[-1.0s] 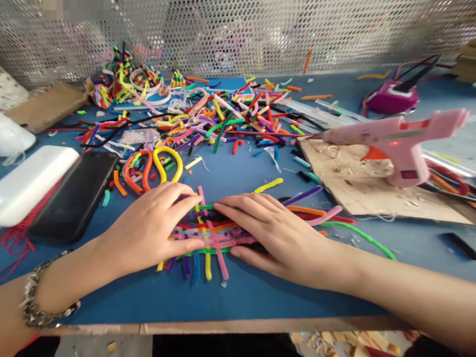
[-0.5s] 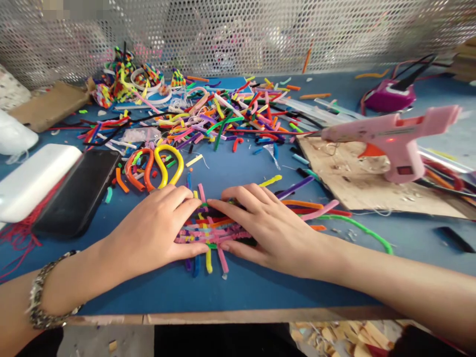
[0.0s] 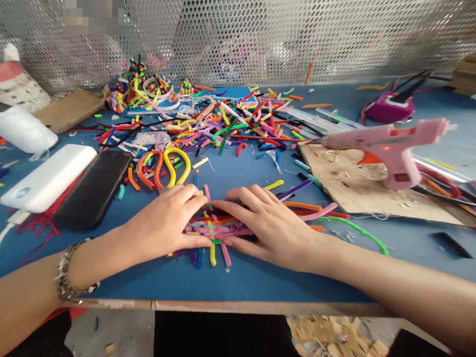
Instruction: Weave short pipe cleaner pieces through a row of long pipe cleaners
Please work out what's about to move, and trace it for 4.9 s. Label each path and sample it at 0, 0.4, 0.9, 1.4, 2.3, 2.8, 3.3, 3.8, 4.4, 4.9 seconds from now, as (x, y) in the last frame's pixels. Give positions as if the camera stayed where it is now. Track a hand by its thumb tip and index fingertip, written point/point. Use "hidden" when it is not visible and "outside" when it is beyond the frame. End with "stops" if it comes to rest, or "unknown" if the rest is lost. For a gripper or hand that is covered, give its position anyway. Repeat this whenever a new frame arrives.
woven mat of colourful pipe cleaners: (222, 228) (212, 226) (212, 226) (210, 227) (191, 226) (192, 226) (191, 227) (208, 227) (193, 221) (193, 220)
scissors with yellow and orange handles: (165, 180) (163, 189) (164, 193) stops
left hand: (210, 242)/(208, 205) (180, 181)/(175, 165) (172, 239)/(173, 210) (171, 242)/(179, 206) (162, 241)/(178, 214) (162, 236)/(180, 211) (163, 231)/(177, 218) (162, 231)/(167, 196) stops
right hand: (222, 236)/(210, 205) (220, 239)/(210, 204) (219, 240)/(210, 205) (221, 239)/(211, 207) (176, 241)/(172, 204) (182, 233)/(174, 207) (177, 233)/(171, 209) (213, 243)/(201, 206) (175, 241)/(178, 202) (178, 236)/(175, 204)

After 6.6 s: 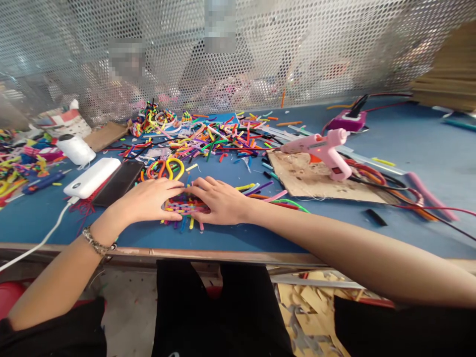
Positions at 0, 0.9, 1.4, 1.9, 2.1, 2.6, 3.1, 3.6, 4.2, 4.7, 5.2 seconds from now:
short purple pipe cleaner piece: hidden hidden hidden hidden hidden hidden hidden hidden hidden (201, 156) (198, 199)
left hand: (182, 216)/(184, 190) (185, 215)/(184, 196) (186, 215)/(188, 190) (189, 214)/(189, 190) (188, 214)/(189, 191) (189, 214)/(188, 194) (190, 215)/(189, 194) (191, 212)/(189, 193) (203, 218)/(204, 187) (207, 219)/(204, 185) (207, 230)/(203, 184)
right hand: (190, 215)/(184, 191) (191, 215)/(186, 190) (198, 218)/(193, 193) (201, 214)/(196, 197) (198, 214)/(196, 198) (202, 218)/(195, 196) (200, 215)/(197, 200) (198, 215)/(195, 200) (200, 145)/(196, 139) (197, 155)/(199, 163) (204, 214)/(200, 210)

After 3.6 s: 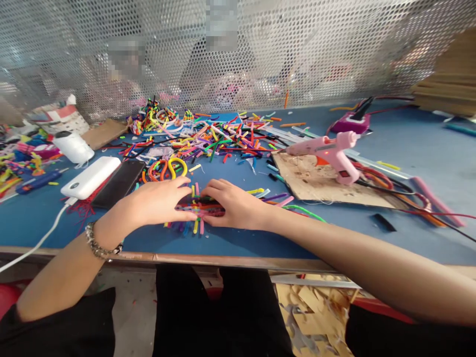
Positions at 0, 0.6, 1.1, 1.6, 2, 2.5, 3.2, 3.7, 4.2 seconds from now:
short purple pipe cleaner piece: hidden hidden (207, 157) (202, 201) (205, 215) (205, 215) (205, 215) hidden hidden
bent purple pipe cleaner: hidden hidden hidden hidden hidden hidden (219, 107) (229, 160) (223, 178)
left hand: (194, 214)/(191, 194) (207, 221)/(207, 188) (211, 222)/(206, 186) (211, 233)/(206, 185) (210, 231)/(205, 185) (209, 218)/(209, 183) (201, 180)/(201, 158) (225, 163)/(227, 161) (220, 182)/(222, 190)
right hand: (201, 218)/(198, 202) (204, 145)/(199, 138) (204, 156)/(204, 163) (210, 217)/(204, 213) (211, 201)/(213, 206) (213, 141)/(215, 145) (212, 113)/(218, 117) (231, 168)/(222, 168) (235, 184)/(226, 184)

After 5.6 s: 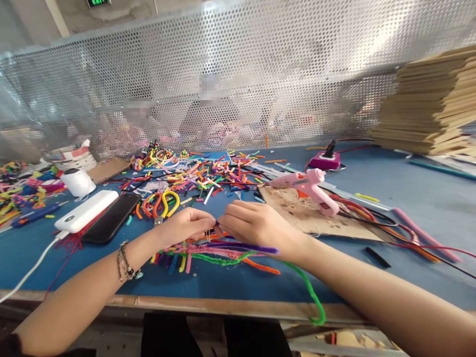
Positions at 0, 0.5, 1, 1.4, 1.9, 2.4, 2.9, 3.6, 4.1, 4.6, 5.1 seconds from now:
bent purple pipe cleaner: (217, 224) (218, 215) (219, 218) (220, 223) (225, 214) (223, 213) (219, 222) (223, 220) (223, 216) (219, 221) (223, 225)
left hand: (219, 220)/(211, 239) (218, 213)/(211, 232) (219, 227)/(204, 235) (216, 217)/(211, 240) (219, 215)/(214, 236) (216, 216)/(216, 223) (220, 213)/(216, 236) (220, 213)/(219, 238) (215, 213)/(213, 221) (216, 216)/(211, 237) (218, 221)/(207, 233)
right hand: (223, 224)/(226, 232) (226, 215)/(221, 218) (220, 215)/(225, 229) (225, 226)/(225, 233) (228, 217)/(223, 217) (220, 211)/(228, 225) (228, 220)/(228, 227) (233, 218)/(229, 223) (222, 219)/(240, 231) (226, 219)/(230, 225) (223, 218)/(242, 230)

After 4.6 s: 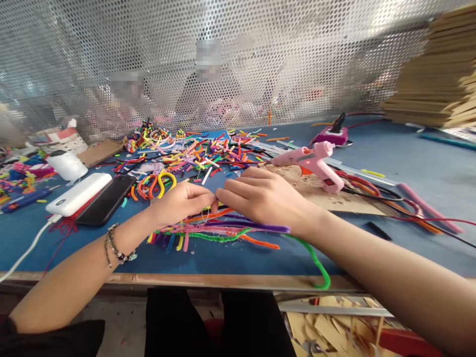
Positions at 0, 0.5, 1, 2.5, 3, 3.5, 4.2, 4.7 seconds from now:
bent purple pipe cleaner: (216, 198) (221, 203) (218, 202) (233, 150) (232, 151) (216, 161) (203, 179) (205, 183)
left hand: (214, 194)/(209, 215) (216, 199)/(204, 211) (218, 204)/(215, 227) unknown
right hand: (224, 196)/(228, 202) (221, 195)/(241, 206) (229, 198)/(219, 204) (241, 155)/(243, 170) (239, 154)/(236, 170) (226, 164)/(215, 170) (215, 183)/(219, 185) (209, 181)/(214, 193)

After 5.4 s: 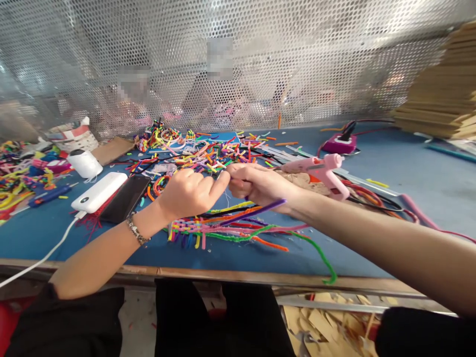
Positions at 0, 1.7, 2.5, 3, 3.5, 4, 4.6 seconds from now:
bent purple pipe cleaner: (229, 176) (263, 171) (220, 234) (230, 223) (230, 220) (230, 212) (229, 181)
right hand: (225, 175)/(243, 182) (270, 172)/(273, 186) (247, 224)/(238, 217) (238, 226)/(240, 222) (238, 221)/(241, 222) (231, 209)/(251, 221) (236, 182)/(240, 198)

